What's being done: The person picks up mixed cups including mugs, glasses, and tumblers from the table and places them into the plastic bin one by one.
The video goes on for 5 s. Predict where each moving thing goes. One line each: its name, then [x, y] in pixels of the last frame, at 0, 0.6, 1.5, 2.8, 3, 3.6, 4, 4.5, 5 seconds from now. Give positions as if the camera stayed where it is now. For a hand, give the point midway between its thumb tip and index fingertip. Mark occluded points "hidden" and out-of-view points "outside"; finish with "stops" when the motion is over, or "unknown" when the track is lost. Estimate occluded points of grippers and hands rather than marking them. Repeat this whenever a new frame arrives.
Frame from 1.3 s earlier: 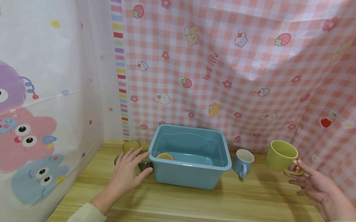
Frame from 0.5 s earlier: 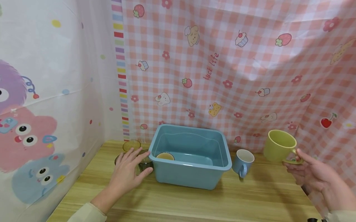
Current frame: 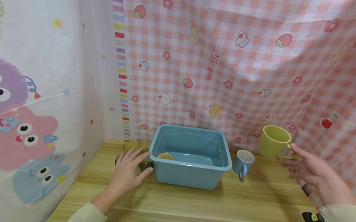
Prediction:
green ceramic mug: [274, 141] [263, 130] [247, 119] [218, 116] [214, 117] [202, 118] [196, 120] [188, 126] [184, 128]
right hand: [283, 147] [273, 137] [255, 122] [229, 120] [225, 120] [212, 120] [206, 122] [199, 127] [194, 129]

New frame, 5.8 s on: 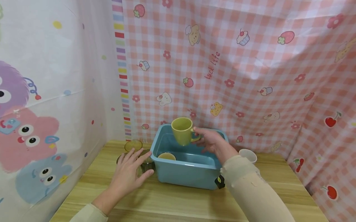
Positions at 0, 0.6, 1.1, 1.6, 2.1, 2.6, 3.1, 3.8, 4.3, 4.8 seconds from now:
green ceramic mug: [182, 131] [180, 134] [178, 136] [178, 137] [177, 139] [177, 141] [177, 143] [177, 147] [178, 149] [178, 151]
right hand: [194, 132] [190, 133] [189, 135] [188, 137] [187, 138] [187, 140] [186, 142] [185, 144] [185, 146] [185, 150]

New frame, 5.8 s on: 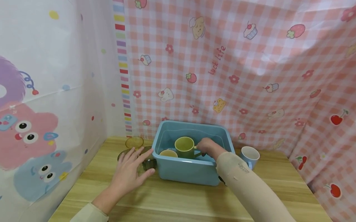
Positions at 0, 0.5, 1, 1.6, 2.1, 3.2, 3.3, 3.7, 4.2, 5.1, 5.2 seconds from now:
green ceramic mug: [185, 148] [177, 146] stops
right hand: [196, 147] [188, 146] [184, 147] [184, 148] [187, 141] [228, 121] [232, 121] [244, 125] [253, 131] [256, 149] [255, 151]

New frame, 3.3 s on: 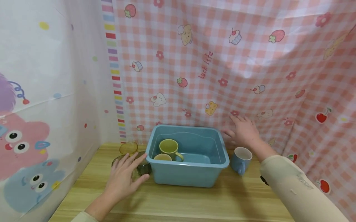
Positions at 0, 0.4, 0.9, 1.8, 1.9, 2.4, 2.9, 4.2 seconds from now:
right hand: [223, 122] [235, 126] [244, 132] [248, 149] [247, 151] [241, 156] [240, 157] [246, 166]

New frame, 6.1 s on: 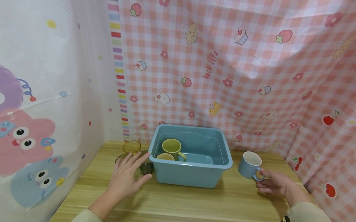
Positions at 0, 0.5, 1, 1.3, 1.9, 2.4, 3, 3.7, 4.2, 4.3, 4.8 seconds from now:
blue mug with white interior: [249, 165] [250, 165] [251, 163] [253, 160] [258, 154] [260, 149] [261, 143] [261, 139] [258, 134] [257, 133] [253, 129]
right hand: [255, 168] [253, 167] [256, 165] [260, 162] [266, 157] [268, 153] [269, 148] [267, 144] [263, 140] [262, 139] [258, 135]

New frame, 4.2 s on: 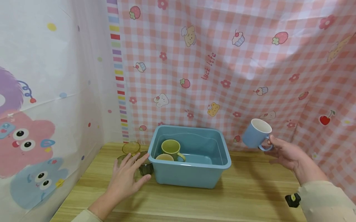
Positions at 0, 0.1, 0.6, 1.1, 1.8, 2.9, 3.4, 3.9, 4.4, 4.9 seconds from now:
blue mug with white interior: [256, 134] [255, 133] [251, 129] [247, 126] [237, 123] [221, 118] [214, 121] [207, 124] [202, 128] [201, 131]
right hand: [261, 140] [260, 139] [256, 135] [251, 131] [243, 129] [228, 124] [222, 125] [215, 128] [211, 131] [209, 134]

